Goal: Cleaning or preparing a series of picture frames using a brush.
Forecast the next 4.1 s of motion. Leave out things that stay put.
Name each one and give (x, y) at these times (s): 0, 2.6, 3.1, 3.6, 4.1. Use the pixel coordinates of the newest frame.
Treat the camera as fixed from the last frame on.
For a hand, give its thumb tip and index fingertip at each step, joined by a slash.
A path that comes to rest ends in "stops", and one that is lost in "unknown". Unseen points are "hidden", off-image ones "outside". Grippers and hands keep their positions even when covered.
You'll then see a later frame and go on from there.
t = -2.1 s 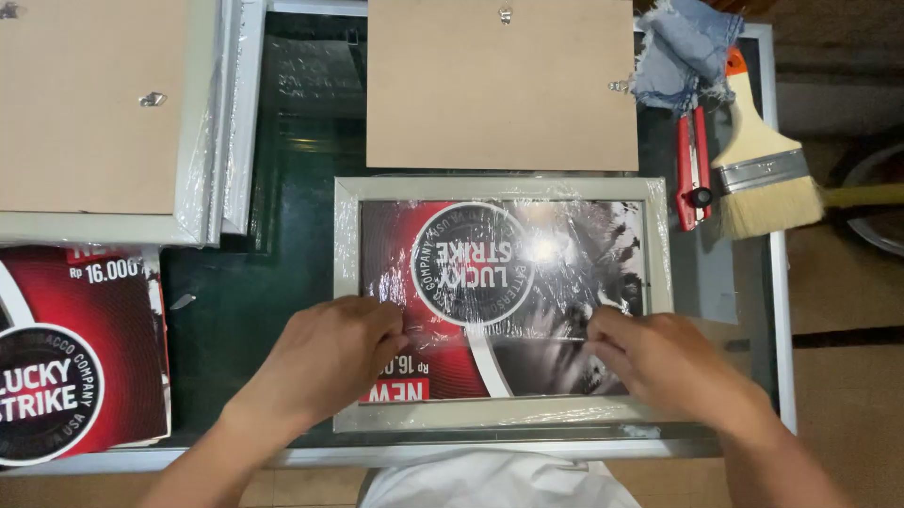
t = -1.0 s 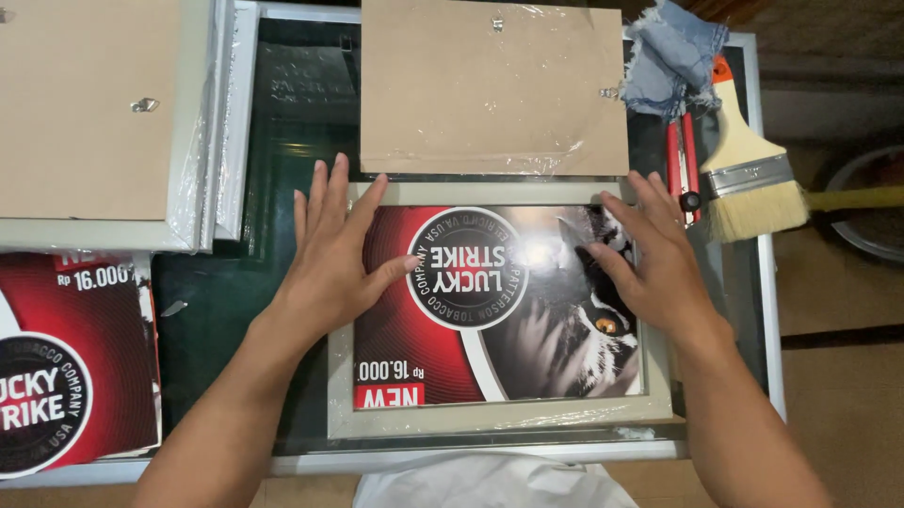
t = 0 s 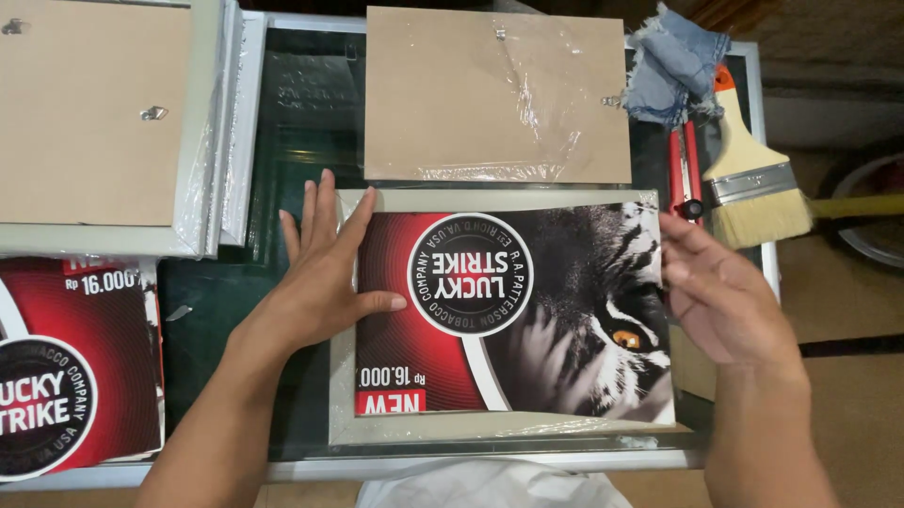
left hand: (395, 305)/(370, 194) (376, 228)/(365, 188) (318, 117)/(315, 124) (332, 82)/(319, 131) (356, 124)/(331, 84)
right hand: (670, 273)/(650, 227) (651, 497)/(648, 484) outside (615, 218)/(608, 190) (617, 214)/(615, 190)

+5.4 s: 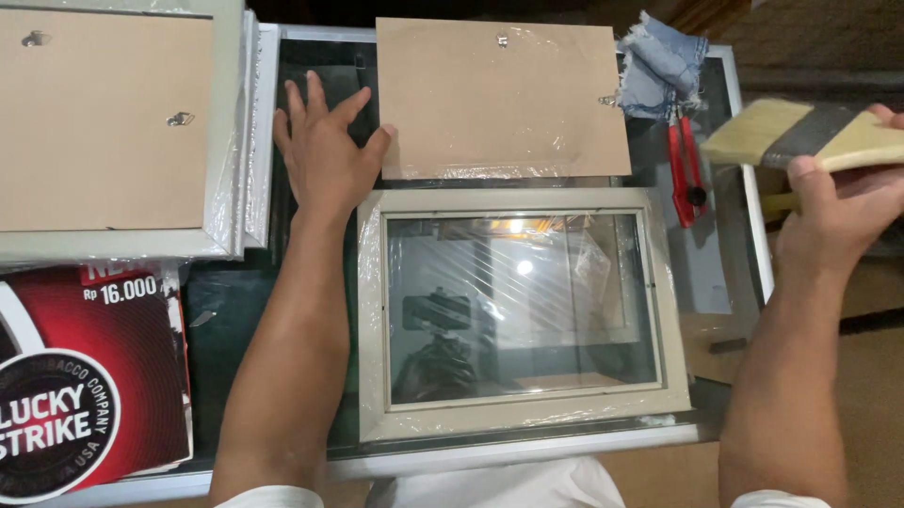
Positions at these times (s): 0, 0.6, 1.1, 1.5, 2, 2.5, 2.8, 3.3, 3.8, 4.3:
wide paintbrush with orange-tipped handle: (864, 143) (439, 227) (736, 235) (475, 303) (741, 292) (535, 360) (740, 352) (652, 265) (590, 363) (604, 166)
right hand: (797, 171)/(885, 118) (419, 253)/(411, 211) (725, 241)/(728, 209) (466, 318)/(464, 270) (722, 296)/(725, 261) (532, 372)/(517, 328) (729, 364)/(724, 315) (674, 275)/(655, 264) (617, 371)/(589, 344) (599, 201)/(595, 162)

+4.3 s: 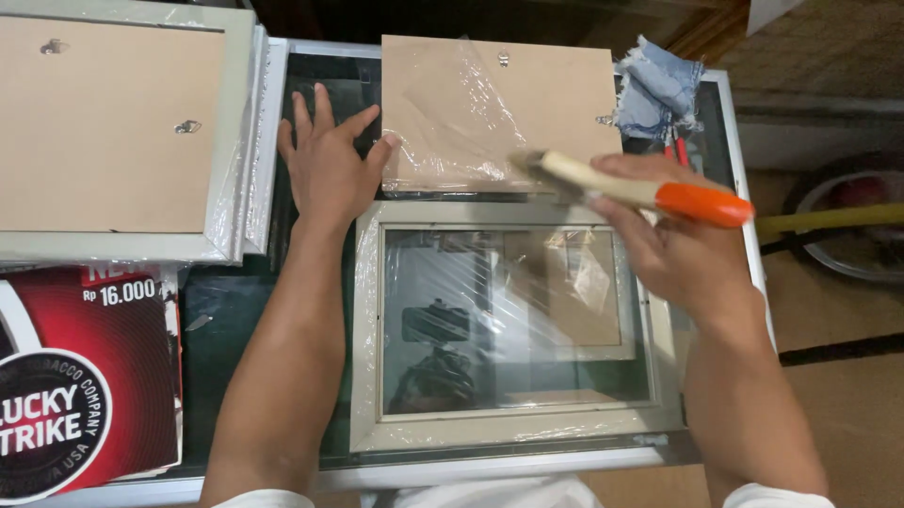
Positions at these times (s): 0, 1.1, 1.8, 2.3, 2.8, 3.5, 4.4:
wide paintbrush with orange-tipped handle: (600, 185) (479, 293) (481, 253) (449, 390) (487, 253) (695, 245) (663, 271)
right hand: (595, 219)/(592, 181) (492, 307)/(474, 277) (482, 279)/(480, 241) (471, 393)/(449, 363) (485, 314)/(490, 283) (715, 249)/(705, 257) (686, 281)/(666, 271)

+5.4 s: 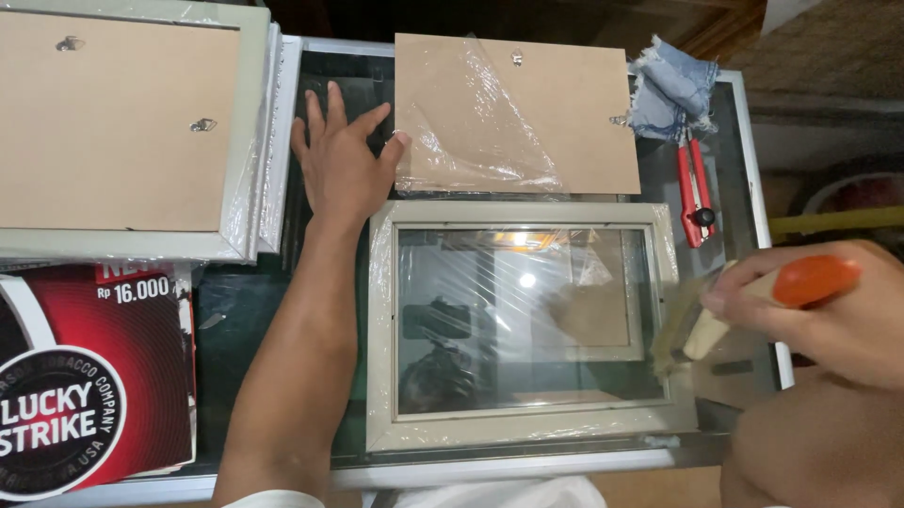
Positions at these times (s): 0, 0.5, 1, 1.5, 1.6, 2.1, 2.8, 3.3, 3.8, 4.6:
wide paintbrush with orange-tipped handle: (725, 310) (682, 205) (617, 373) (608, 385) (568, 367) (553, 338) (517, 344) (513, 217) (484, 273) (658, 254)
left hand: (399, 140)/(380, 109) (399, 138)/(380, 106) (399, 142)/(381, 110) (401, 140)/(380, 110) (400, 142)/(380, 110) (400, 141)/(381, 112) (399, 143)/(380, 113) (398, 143)/(380, 115) (377, 133)/(372, 131) (390, 145)/(387, 151)
right hand: (729, 315)/(726, 317) (736, 160)/(740, 177) (614, 359)/(630, 357) (623, 379)/(624, 355) (583, 360)/(579, 347) (593, 346)/(578, 320) (551, 358)/(548, 333) (512, 289)/(509, 250) (486, 333)/(489, 290) (679, 280)/(686, 284)

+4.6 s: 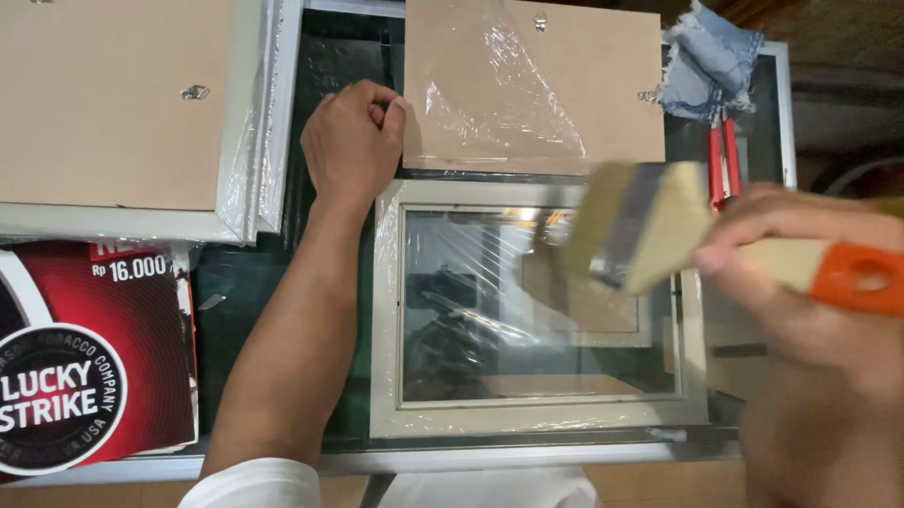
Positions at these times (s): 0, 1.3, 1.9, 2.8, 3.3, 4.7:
wide paintbrush with orange-tipped handle: (685, 237) (613, 377) (548, 415) (524, 380) (718, 303) (524, 473)
right hand: (706, 266)/(714, 271) (591, 383)/(583, 323) (540, 424)/(537, 350) (517, 388)/(510, 321) (680, 323)/(680, 275) (534, 497)/(503, 445)

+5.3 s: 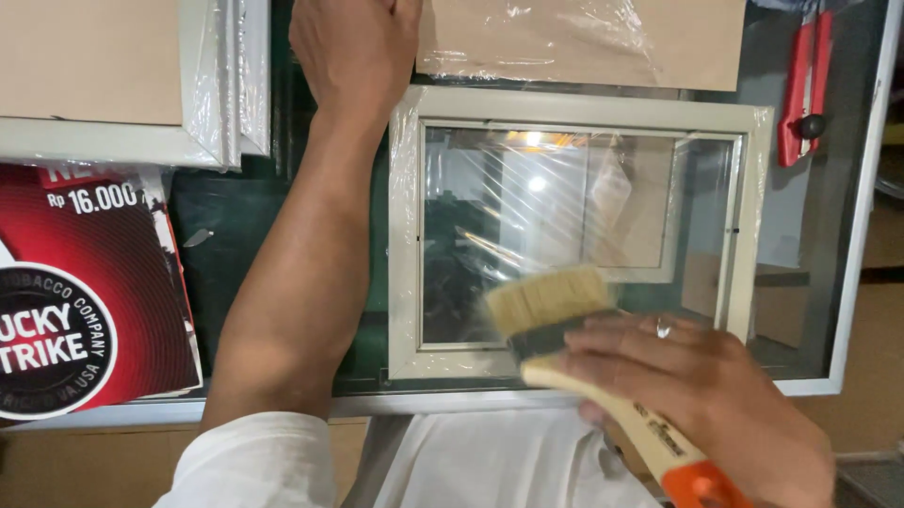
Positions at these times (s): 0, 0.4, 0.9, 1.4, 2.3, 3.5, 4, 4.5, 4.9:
wide paintbrush with orange-tipped handle: (590, 375) (691, 168) (750, 333) (803, 406) (869, 187) (541, 359) outside (551, 129) outside
right hand: (595, 420)/(569, 364) (691, 208)/(692, 176) (819, 370)/(765, 322) (824, 437)/(799, 391) (871, 182)/(882, 137) (538, 372)/(531, 327) outside (537, 138)/(545, 81) outside

